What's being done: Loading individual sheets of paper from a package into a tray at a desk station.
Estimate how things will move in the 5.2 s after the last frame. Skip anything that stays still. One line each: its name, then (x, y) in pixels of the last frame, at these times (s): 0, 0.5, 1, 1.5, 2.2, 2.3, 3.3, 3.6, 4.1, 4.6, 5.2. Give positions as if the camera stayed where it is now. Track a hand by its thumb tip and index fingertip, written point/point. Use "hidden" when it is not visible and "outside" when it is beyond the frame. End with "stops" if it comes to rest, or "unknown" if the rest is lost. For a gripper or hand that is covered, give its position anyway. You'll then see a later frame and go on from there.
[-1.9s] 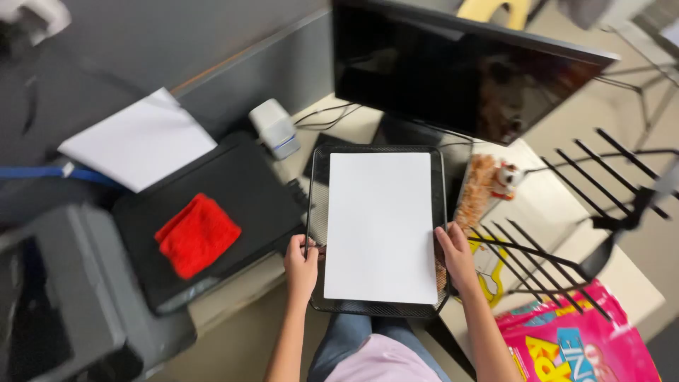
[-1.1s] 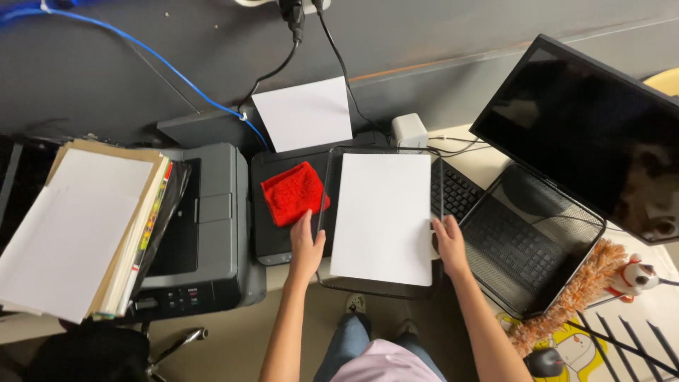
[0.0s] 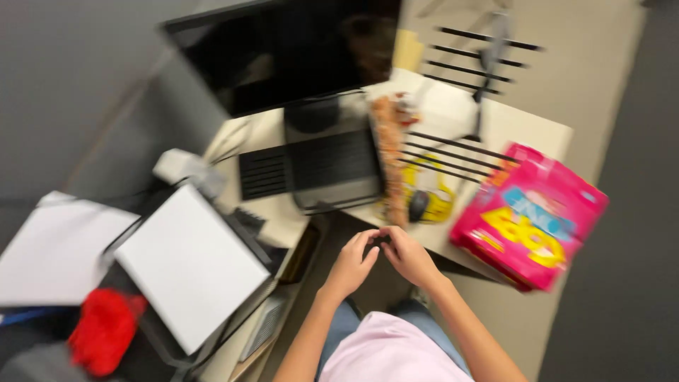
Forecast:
pink paper package with blue label: (533, 216) (553, 211) (555, 212) (594, 232) (613, 244) (613, 245) (590, 169) hidden hidden hidden hidden
pink paper package with green label: hidden hidden hidden (477, 191) (487, 197) (494, 196) (559, 229) (546, 218) (499, 217) (510, 216) (514, 210)
left hand: (376, 249)/(378, 233) (473, 237)/(465, 209) (476, 225)/(462, 205) (466, 216)/(455, 196) (478, 206)/(468, 204) (489, 207)/(482, 201) (615, 207)/(591, 185) (540, 208)/(528, 195) (468, 208)/(456, 194) (513, 223)/(508, 188) (560, 233)/(546, 196)
right hand: (383, 247)/(382, 233) (538, 258)/(549, 247) (528, 243)/(534, 247) (558, 271)/(555, 262) (566, 281)/(563, 273) (565, 281)/(562, 273) (565, 264)/(553, 256) (570, 261)/(541, 254) (540, 244)/(545, 240) (568, 186)/(579, 174) (570, 175)/(571, 167)

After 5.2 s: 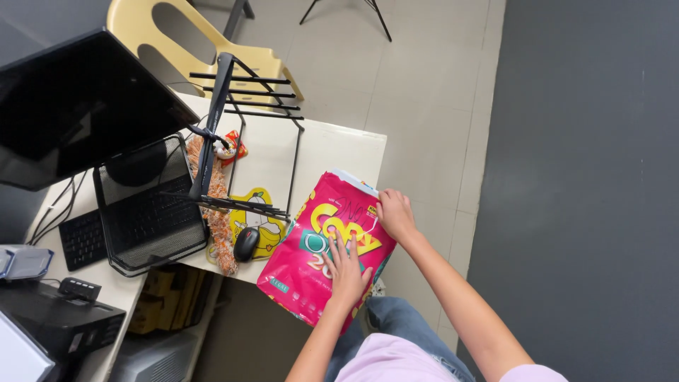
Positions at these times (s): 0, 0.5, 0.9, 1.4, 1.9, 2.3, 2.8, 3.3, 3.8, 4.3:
pink paper package with green label: (330, 249) (332, 249) (331, 252) (340, 239) stops
white paper sheet: hidden (366, 186) (403, 163) (413, 172) (333, 252) (244, 316) (131, 270) (140, 215) (160, 201) (157, 206)
left hand: (372, 270)/(351, 234) (373, 272)/(353, 239) (372, 270)/(353, 239) (328, 232)/(331, 219) (295, 305)/(293, 295) outside/(220, 373) (154, 318)/(153, 310) (163, 254)/(162, 248) (175, 246)/(187, 247) (189, 258)/(196, 254)
right hand: (378, 205)/(380, 196) (388, 188)/(389, 185) (462, 137)/(464, 135) (511, 148)/(510, 148) (397, 208)/(394, 207) (298, 264)/(293, 258) (152, 283)/(157, 263) (168, 234)/(174, 207) (191, 218)/(198, 196) (194, 270)/(192, 252)

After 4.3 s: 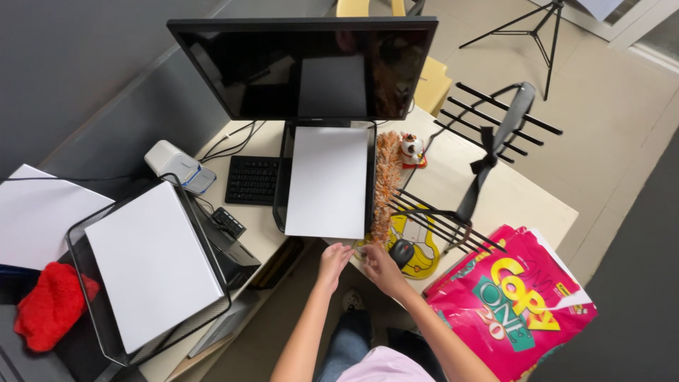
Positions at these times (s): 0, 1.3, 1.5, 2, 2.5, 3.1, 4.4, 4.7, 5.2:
pink paper package with green label: (511, 303) (495, 295) (495, 295) (504, 301) (512, 306) (516, 301) stops
white paper sheet: hidden hidden hidden hidden (553, 253) outside (358, 305) (317, 244) (326, 191)
left hand: (341, 246)/(344, 243) (533, 333)/(541, 299) (530, 333)/(540, 300) (535, 334)/(540, 302) (534, 330)/(533, 298) (559, 289)/(558, 281) (311, 338)/(304, 328) (288, 284)/(283, 278) (312, 236)/(312, 228)
right hand: (365, 267)/(366, 247) (558, 271)/(560, 265) (562, 265)/(561, 263) (554, 262)/(554, 261) (595, 259)/(590, 260) outside (426, 280)/(421, 264) (378, 218)/(375, 200) (365, 252)/(364, 241)

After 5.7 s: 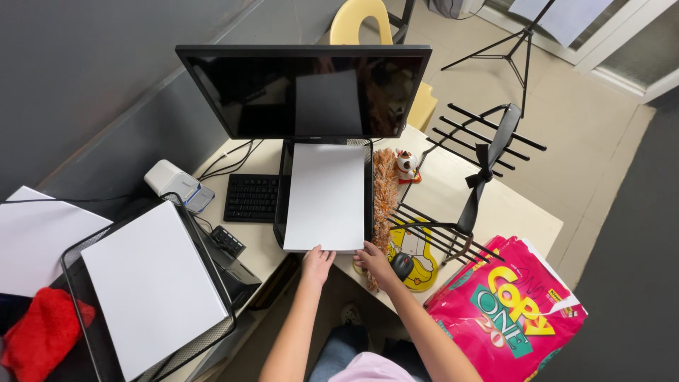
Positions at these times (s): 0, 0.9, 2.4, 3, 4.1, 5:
pink paper package with green label: (508, 312) (508, 312) (468, 301) (461, 299) (500, 303) (500, 303)
white paper sheet: hidden hidden hidden (580, 262) (560, 329) (325, 265)
left hand: (319, 245)/(321, 243) (452, 301)/(458, 298) (518, 328)/(515, 297) (520, 328)/(519, 298) (438, 327)/(453, 315) (289, 309)/(274, 299)
right hand: (358, 250)/(360, 241) (483, 288)/(480, 279) (545, 275)/(545, 270) (595, 253)/(593, 253) (637, 307)/(623, 314) (380, 242)/(362, 229)

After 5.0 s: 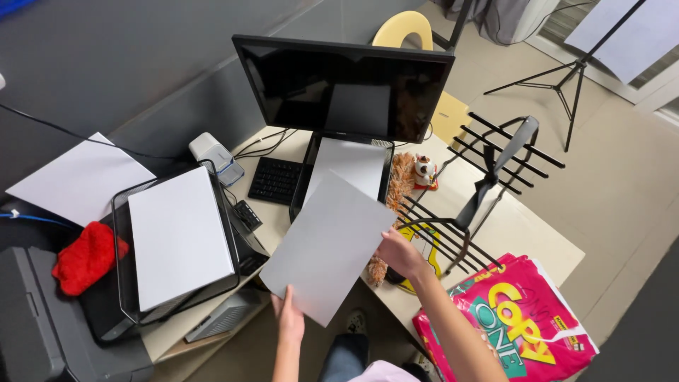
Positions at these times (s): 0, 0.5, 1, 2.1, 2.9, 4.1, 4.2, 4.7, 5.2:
pink paper package with green label: (509, 324) (509, 324) (509, 324) (462, 312) (477, 319) (507, 335) (520, 337) stops
white paper sheet: (328, 246) (336, 196) (340, 190) (358, 193) stops
white paper sheet: hidden hidden hidden hidden hidden (673, 312) outside (573, 294) (531, 327)
left hand: (289, 288)/(278, 277) (321, 250)/(313, 241) (329, 230)/(329, 226) (508, 329)/(507, 311) (511, 346)/(518, 323) (513, 326)/(503, 298) (524, 313)/(510, 288) (486, 287)/(482, 282) (452, 315)/(454, 307)
right hand: (384, 236)/(370, 222) (357, 254)/(364, 243) (374, 250)/(376, 243) (561, 315)/(560, 305) (561, 308)/(561, 307) outside outside outside (600, 324)/(593, 316)

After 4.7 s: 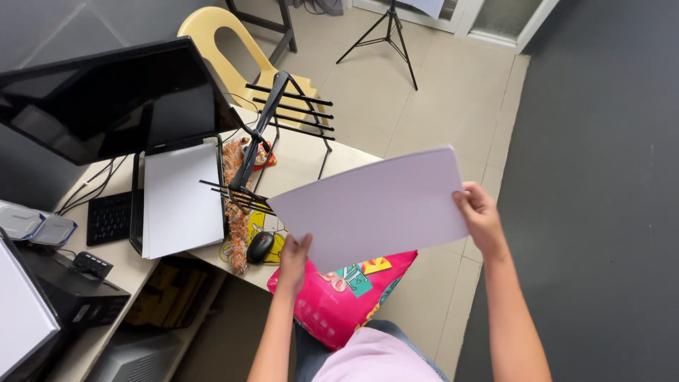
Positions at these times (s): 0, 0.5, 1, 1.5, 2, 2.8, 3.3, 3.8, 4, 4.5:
pink paper package with green label: (342, 295) (342, 295) (342, 295) (342, 295) (342, 295) (342, 295) (342, 295) (331, 242) (341, 237) (349, 238)
white paper sheet: (373, 210) (356, 253) (324, 297) (176, 278) (176, 209) (186, 185) stops
white paper sheet: hidden (393, 205) (393, 205) (393, 205) (393, 205) (393, 205) (393, 205) (382, 191) (393, 196) (391, 188)
left hand: (310, 236)/(312, 232) (289, 274)/(292, 266) (271, 304)/(275, 291) (174, 314)/(179, 309) (170, 259)/(176, 257) (200, 232)/(219, 234) (246, 242)/(256, 244) (331, 247)/(335, 242) (355, 242)/(357, 238) (372, 238)/(374, 234)
right hand: (456, 193)/(451, 192) (407, 226)/(403, 221) (376, 251)/(369, 242) (208, 241)/(197, 229) (190, 246)/(186, 223) (211, 252)/(213, 235) (248, 246)/(252, 239) (397, 207)/(403, 200) (422, 209)/(434, 213) (405, 217)/(409, 209)

